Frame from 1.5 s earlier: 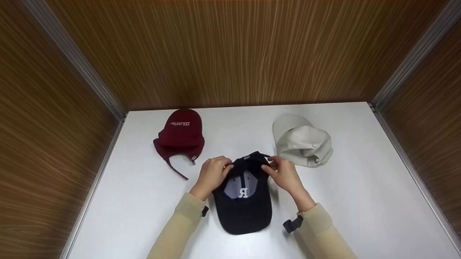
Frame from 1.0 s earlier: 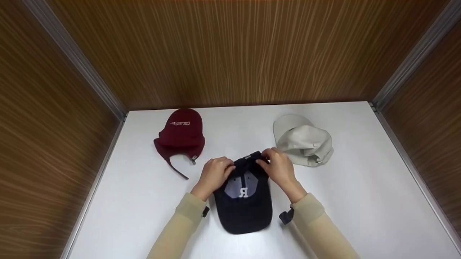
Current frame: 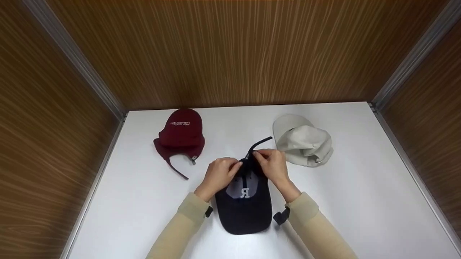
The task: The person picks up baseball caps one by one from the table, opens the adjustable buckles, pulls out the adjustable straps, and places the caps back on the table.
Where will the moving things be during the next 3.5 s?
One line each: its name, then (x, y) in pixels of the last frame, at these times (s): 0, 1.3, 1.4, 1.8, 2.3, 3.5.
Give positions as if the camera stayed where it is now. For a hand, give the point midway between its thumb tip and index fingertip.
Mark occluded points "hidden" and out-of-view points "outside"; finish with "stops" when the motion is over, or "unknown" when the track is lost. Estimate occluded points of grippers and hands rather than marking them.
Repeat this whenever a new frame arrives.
left hand: (244, 163) (247, 155) (247, 156) (245, 157) (240, 154) (244, 165)

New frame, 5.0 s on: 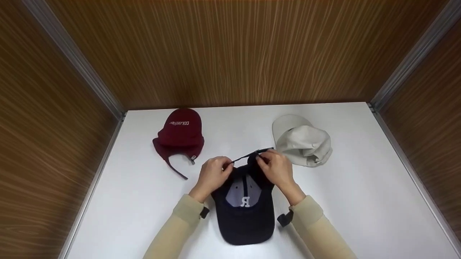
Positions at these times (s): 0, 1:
left hand: (236, 162) (227, 157)

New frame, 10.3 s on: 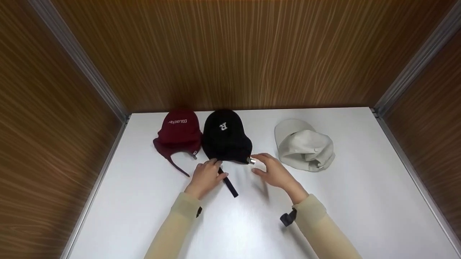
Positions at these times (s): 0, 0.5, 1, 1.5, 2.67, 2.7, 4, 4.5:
beige baseball cap: (304, 146) (304, 146) (304, 146) (303, 146) (278, 170) (277, 170) (266, 166) (263, 160)
left hand: (229, 166) (240, 168) (257, 173) (266, 174) (268, 171) (268, 170) (244, 152) (241, 147)
right hand: (256, 160) (288, 151) (310, 148) (310, 149) (286, 161) (286, 161) (286, 163) (282, 179)

